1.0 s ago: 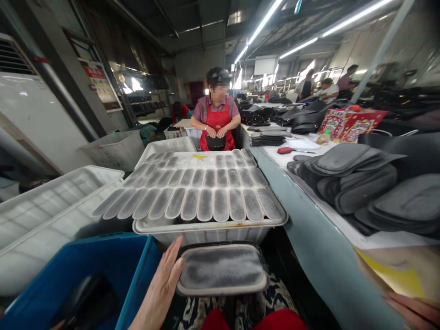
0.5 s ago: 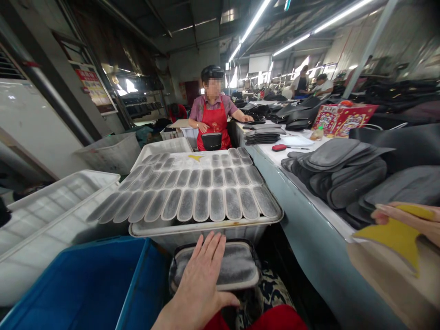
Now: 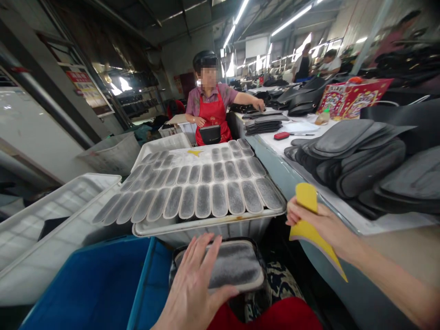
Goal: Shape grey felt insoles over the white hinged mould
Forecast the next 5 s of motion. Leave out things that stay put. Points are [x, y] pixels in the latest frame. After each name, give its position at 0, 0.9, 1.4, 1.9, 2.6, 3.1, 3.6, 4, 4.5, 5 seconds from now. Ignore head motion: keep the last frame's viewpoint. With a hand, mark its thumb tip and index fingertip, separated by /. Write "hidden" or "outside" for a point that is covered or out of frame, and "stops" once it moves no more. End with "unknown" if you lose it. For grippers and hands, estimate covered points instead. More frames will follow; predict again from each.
black pouch with grey oval felt panel: [223, 266] [217, 267] [215, 267] [213, 270] [214, 262] [212, 266] [209, 270] [211, 269] [213, 268] [211, 263]
yellow curved plastic scraper: hidden [273, 273] hidden hidden hidden hidden hidden hidden hidden [378, 243]
left hand: [225, 286]/[218, 237] [195, 281]/[159, 264] [196, 287]/[163, 255] [202, 292]/[170, 253] [206, 282]/[175, 239] [199, 285]/[191, 256] [201, 294]/[205, 306] [203, 293]/[205, 303] [206, 288]/[205, 299] [203, 282]/[210, 276]

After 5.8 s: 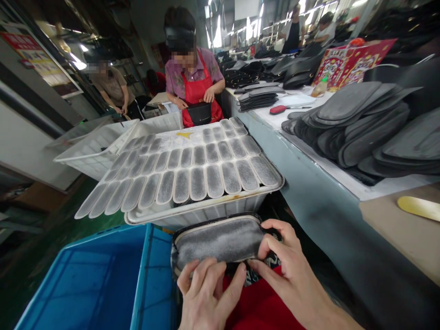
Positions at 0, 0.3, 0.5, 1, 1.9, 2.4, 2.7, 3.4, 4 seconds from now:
black pouch with grey oval felt panel: [219, 243] [220, 245] [221, 245] [222, 242] [208, 250] [205, 246] [206, 242] [205, 247] [216, 250]
left hand: [225, 272]/[243, 268] [230, 277]/[242, 264] [234, 275]/[243, 263] [239, 275]/[246, 258] [190, 271]/[167, 244] [189, 270]/[166, 241] [189, 264]/[170, 237] [183, 266]/[172, 237] [183, 262]/[175, 229]
right hand: [257, 255]/[265, 261] [251, 248]/[265, 218] [251, 247]/[259, 221] [257, 243]/[258, 221] [223, 266]/[213, 208] [215, 271]/[199, 210] [215, 266]/[196, 212] [208, 276]/[191, 217] [204, 228]/[196, 227]

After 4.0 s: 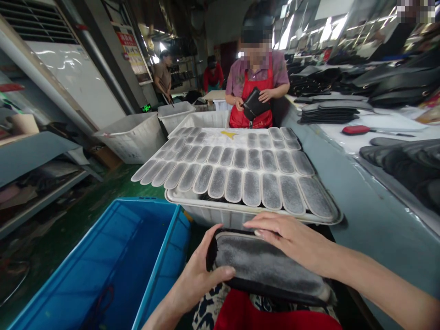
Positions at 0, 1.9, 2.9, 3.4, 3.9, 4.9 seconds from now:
black pouch with grey oval felt panel: [269, 266] [270, 276] [269, 275] [269, 268] [271, 271] [268, 264]
left hand: [233, 261]/[224, 225] [251, 239]/[250, 248] [269, 246]/[259, 253] [280, 248]/[271, 254] [244, 237]/[244, 241] [246, 235]/[253, 231]
right hand: [258, 237]/[245, 232] [267, 243]/[281, 256] [280, 249]/[299, 261] [288, 250]/[297, 256] [275, 242]/[296, 256] [276, 243]/[279, 247]

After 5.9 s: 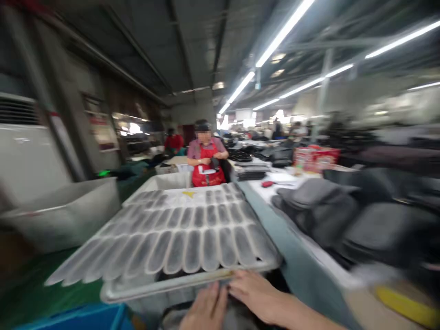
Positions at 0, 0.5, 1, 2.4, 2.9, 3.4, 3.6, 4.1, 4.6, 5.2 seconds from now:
black pouch with grey oval felt panel: [210, 317] [204, 326] outside [210, 323] [211, 328] [212, 322] [212, 322] [206, 327] [205, 324] [206, 318]
yellow curved plastic scraper: [409, 306] [409, 306] [354, 280] [248, 278] [251, 292] [270, 296] [249, 291] outside outside outside
right hand: [219, 296]/[223, 310] outside/[403, 305] [329, 256]/[325, 260] [245, 242]/[248, 259] [250, 256]/[253, 272] [288, 262]/[274, 271] [287, 259]/[280, 231] outside/[265, 300] outside/[256, 299] outside/[252, 293]

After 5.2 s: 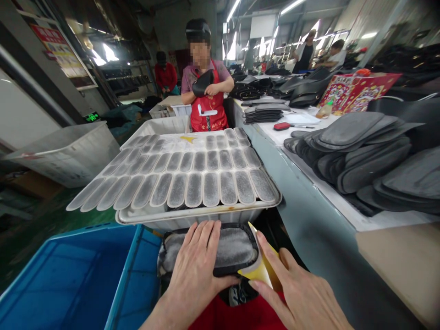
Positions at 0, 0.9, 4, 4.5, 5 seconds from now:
black pouch with grey oval felt panel: [208, 251] [208, 259] [204, 271] stops
yellow curved plastic scraper: [264, 264] [286, 254] hidden hidden [211, 199]
left hand: [231, 278]/[221, 224] [250, 276]/[217, 227] outside unknown
right hand: [261, 276]/[262, 235] [272, 247]/[261, 228] unknown

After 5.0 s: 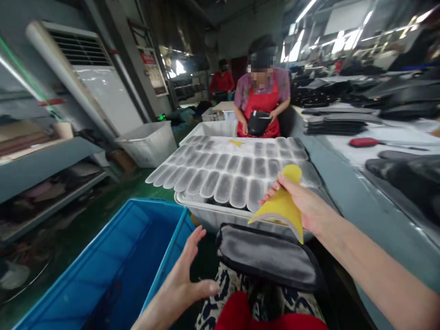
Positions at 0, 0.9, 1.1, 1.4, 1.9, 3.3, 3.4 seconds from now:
black pouch with grey oval felt panel: [268, 257] [246, 245] [248, 246] [248, 247] [248, 249] [265, 259] [266, 258]
yellow curved plastic scraper: [283, 204] [215, 212] [215, 212] [216, 216] [223, 210] hidden [203, 269]
left hand: [220, 276]/[203, 230] [224, 225]/[230, 220] [224, 223]/[234, 221] [214, 220]/[234, 221] [210, 236]/[223, 222] [209, 216]/[234, 226] [206, 214]/[234, 228]
right hand: [276, 173]/[280, 188] [205, 190]/[211, 202] [205, 190]/[211, 205] [202, 196]/[211, 210] [215, 183]/[220, 197] unknown

